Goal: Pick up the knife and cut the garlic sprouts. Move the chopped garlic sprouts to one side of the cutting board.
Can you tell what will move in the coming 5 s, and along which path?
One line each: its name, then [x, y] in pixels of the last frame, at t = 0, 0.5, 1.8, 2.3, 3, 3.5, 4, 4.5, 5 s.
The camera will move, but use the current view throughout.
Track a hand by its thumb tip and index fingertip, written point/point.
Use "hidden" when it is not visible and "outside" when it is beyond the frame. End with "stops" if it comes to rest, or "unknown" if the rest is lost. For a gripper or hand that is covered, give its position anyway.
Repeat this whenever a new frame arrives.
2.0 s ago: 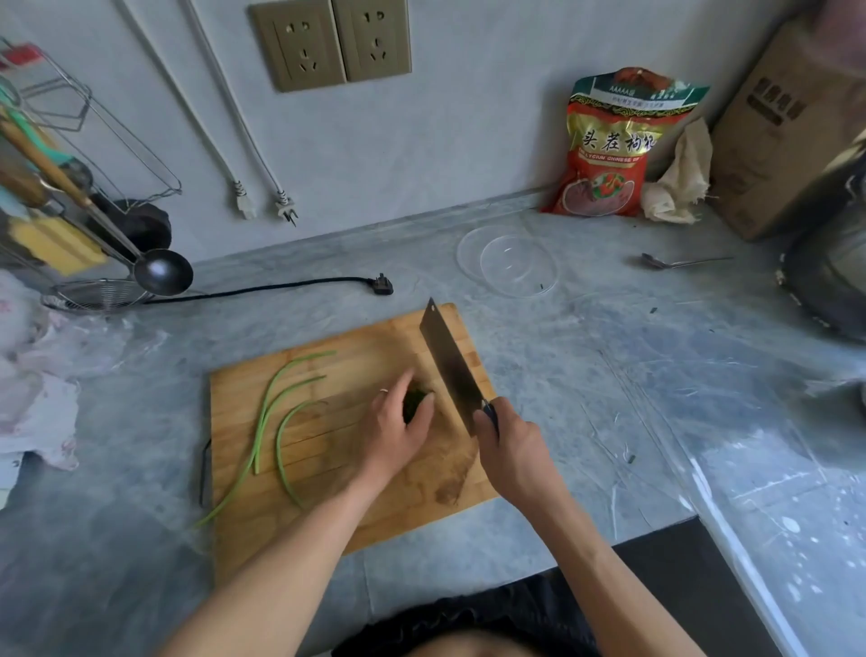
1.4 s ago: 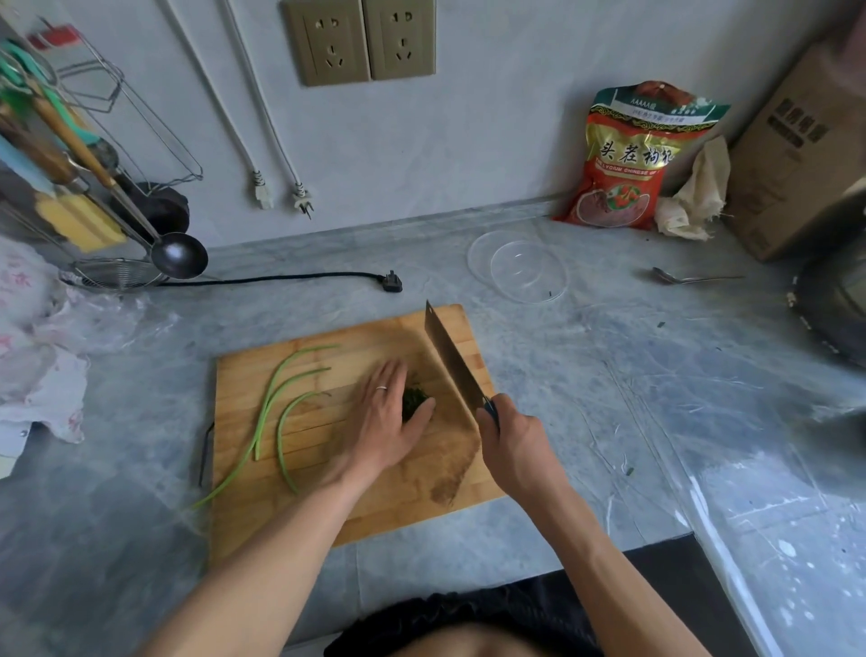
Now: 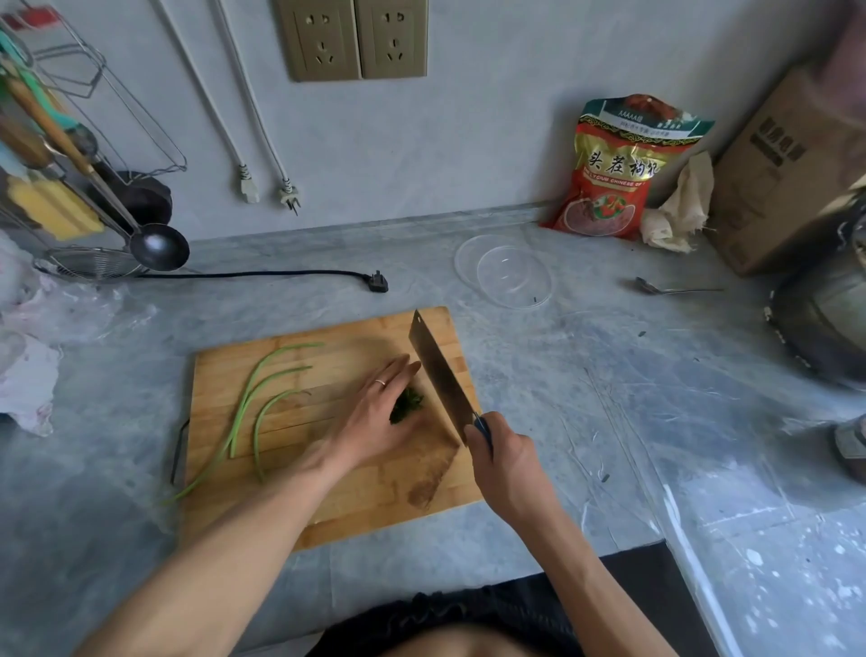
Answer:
cleaver with blue handle: [447, 382] [460, 385] [438, 413] [391, 404] [310, 395] [233, 404] [220, 392] [145, 420] [145, 420]
bunch of long green garlic sprouts: [245, 406] [245, 406] [245, 406] [245, 406] [252, 400] [208, 404] [134, 409] [167, 446] [160, 427]
left hand: [428, 412]/[415, 363] [416, 442]/[391, 370] [356, 447]/[362, 435] [274, 478]/[282, 468] [249, 428]/[229, 411] [210, 432]/[189, 419] [121, 420]/[129, 420] [151, 465]/[152, 478] [153, 406]/[168, 388]
right hand: [470, 425]/[480, 450] [481, 423]/[487, 448] [448, 440]/[458, 453] [407, 436]/[409, 458] [355, 455]/[343, 426] [290, 444]/[291, 427] [278, 440]/[288, 420] [244, 419]/[259, 401] [191, 407]/[186, 409]

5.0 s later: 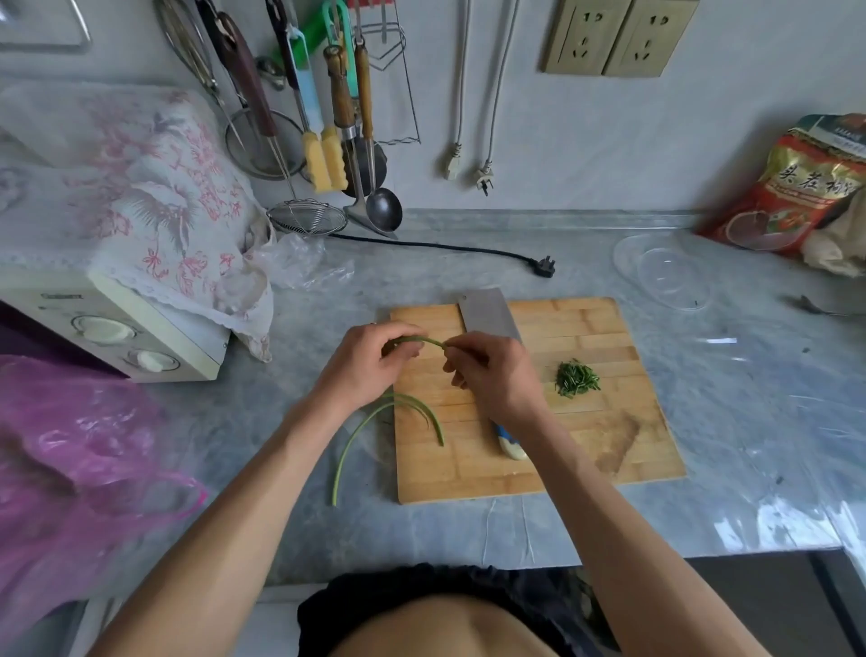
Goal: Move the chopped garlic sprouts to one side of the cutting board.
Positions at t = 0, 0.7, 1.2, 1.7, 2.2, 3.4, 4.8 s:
bunch of long green garlic sprouts: [401, 366] [292, 427] [297, 416] [351, 409] [346, 402] [384, 392] [358, 402]
left hand: [419, 345]/[427, 332] [287, 429]/[298, 425] [294, 399]/[307, 389] [362, 408]/[362, 431] [363, 390]/[368, 392] [374, 395]/[379, 397] [365, 379]/[378, 387]
right hand: [454, 351]/[445, 352] [353, 443]/[341, 440] [375, 382]/[377, 382] [427, 392]/[427, 392] [433, 405]/[421, 402] [439, 437]/[459, 431] [421, 384]/[421, 384]

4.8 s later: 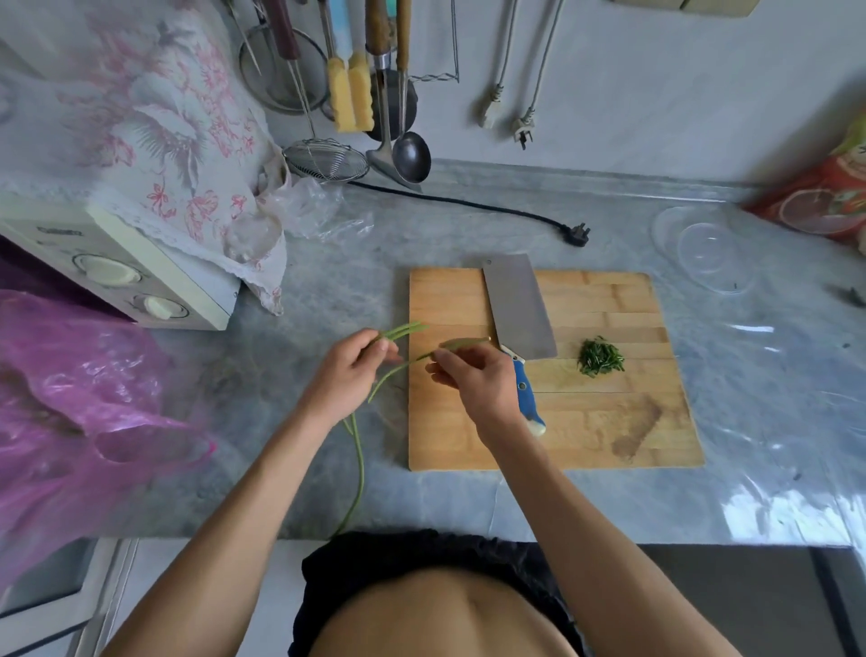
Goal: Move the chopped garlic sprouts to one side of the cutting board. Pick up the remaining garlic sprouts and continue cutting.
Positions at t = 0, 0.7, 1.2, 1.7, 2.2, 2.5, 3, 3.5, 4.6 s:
cleaver with blue handle: [518, 324] [518, 324] [518, 324] [518, 324] [518, 324] [518, 324] [518, 324] [525, 316] [549, 334]
bunch of long green garlic sprouts: [375, 368] [386, 350] [425, 357] [422, 361] [433, 369] [437, 367] [428, 359] [407, 425] [451, 439]
left hand: [381, 343]/[395, 353] [382, 346]/[389, 353] [425, 359]/[430, 356] [416, 362]/[421, 375] [428, 362]/[415, 384] [436, 366]/[434, 380] [412, 361]/[428, 358] [472, 340]/[480, 331] [479, 350]/[489, 343]
right hand: [440, 353]/[440, 353] [476, 352]/[469, 351] [472, 364]/[469, 363] [461, 387]/[457, 355] [462, 369]/[458, 369] [466, 367]/[464, 369] [484, 356]/[481, 356] [509, 358]/[519, 357] [572, 368]/[575, 409]

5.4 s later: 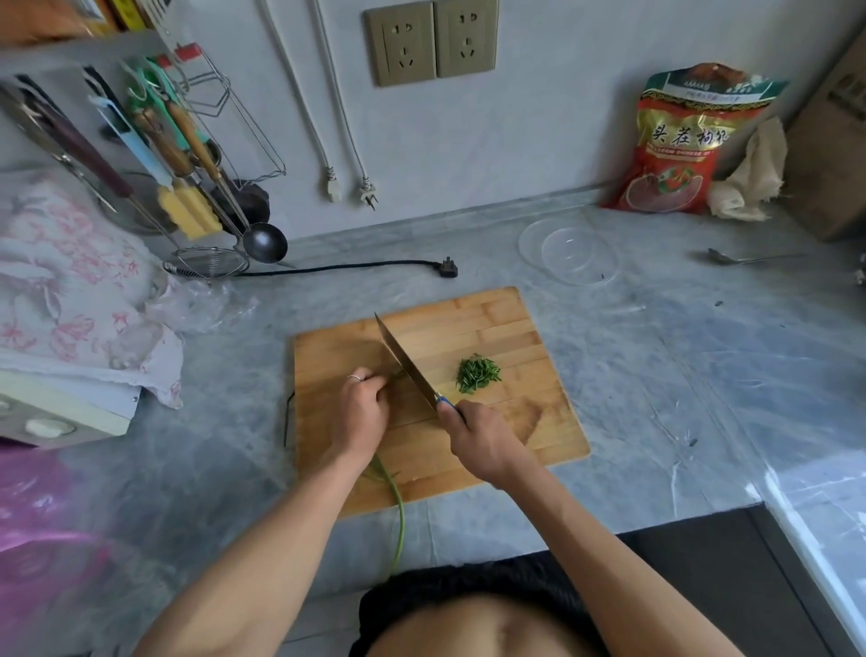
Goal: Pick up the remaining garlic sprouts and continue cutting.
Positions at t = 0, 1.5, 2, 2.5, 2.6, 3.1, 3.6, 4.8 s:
cleaver with blue handle: [413, 370] [379, 371] [382, 374] [379, 374] [376, 375] [373, 376] [373, 374] hidden
bunch of long green garlic sprouts: [380, 463] [370, 481] stops
left hand: [373, 398]/[388, 390] [362, 412]/[373, 395] [368, 409]/[381, 385] [368, 413]/[380, 386] [367, 415]/[380, 388] [369, 416]/[382, 392] [372, 415]/[381, 390] [364, 411]/[371, 402]
right hand: [440, 398]/[456, 432] [414, 401]/[436, 443] [414, 400]/[444, 442] [436, 400]/[441, 361] [417, 397]/[429, 436] [402, 410]/[426, 451] [404, 399]/[424, 450] unknown

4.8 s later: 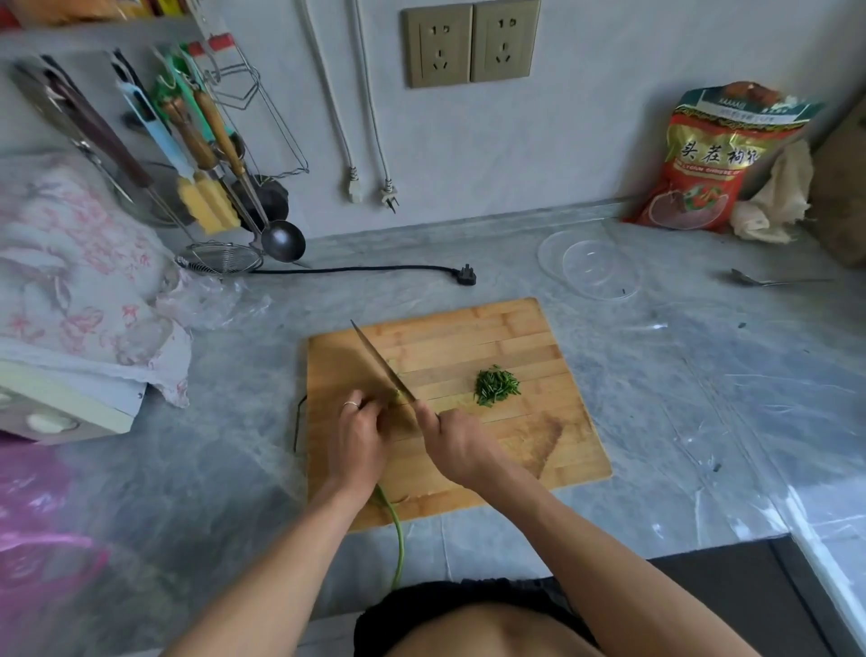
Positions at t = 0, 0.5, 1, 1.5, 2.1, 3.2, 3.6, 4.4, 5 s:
cleaver with blue handle: hidden [396, 392] [390, 396] [389, 384] [401, 383] [390, 398] [379, 398] [388, 401] [384, 408]

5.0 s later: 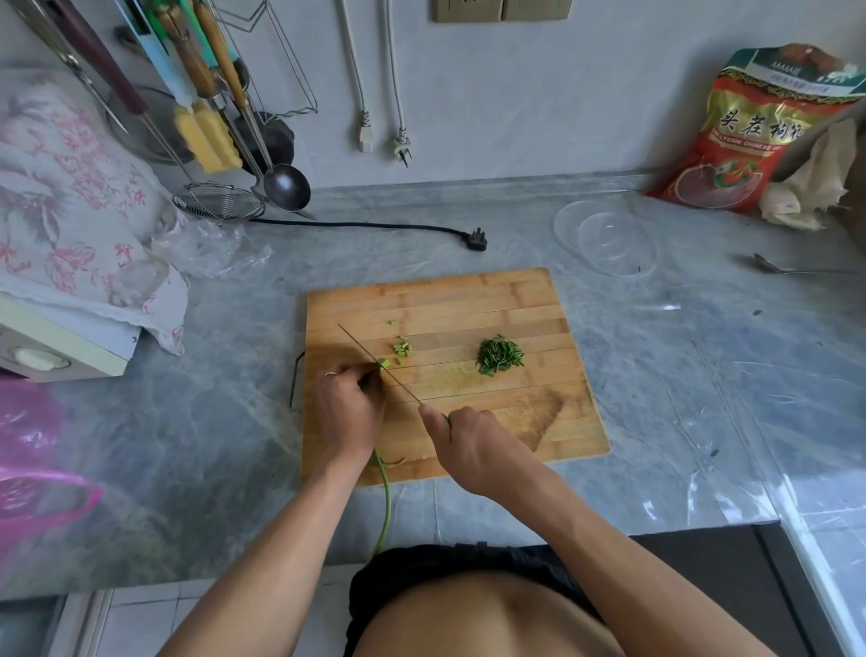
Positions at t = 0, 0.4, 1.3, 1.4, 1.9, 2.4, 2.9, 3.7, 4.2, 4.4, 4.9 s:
cleaver with blue handle: [384, 370] [371, 360] [385, 374] [383, 374] [369, 376] [398, 352] [383, 368] [367, 363] [394, 355] [384, 363] [377, 368]
bunch of long green garlic sprouts: [379, 461] [380, 463] [377, 465] [377, 466] [376, 463] [376, 468] [360, 473] [362, 475] [358, 484] [353, 488] [345, 502]
left hand: [374, 372]/[382, 368] [370, 383]/[379, 375] [370, 383]/[376, 377] [371, 381]/[376, 376] [363, 389]/[373, 385] [370, 386]/[371, 380] [367, 379]/[374, 370] stops
right hand: [424, 402]/[451, 449] [402, 397]/[431, 440] [424, 405]/[466, 452] [423, 406]/[467, 451] [404, 406]/[438, 447] [424, 381]/[443, 432] [420, 402]/[458, 447] [397, 399]/[431, 441] [422, 384]/[454, 440] [422, 396]/[459, 443] [419, 391]/[444, 441]

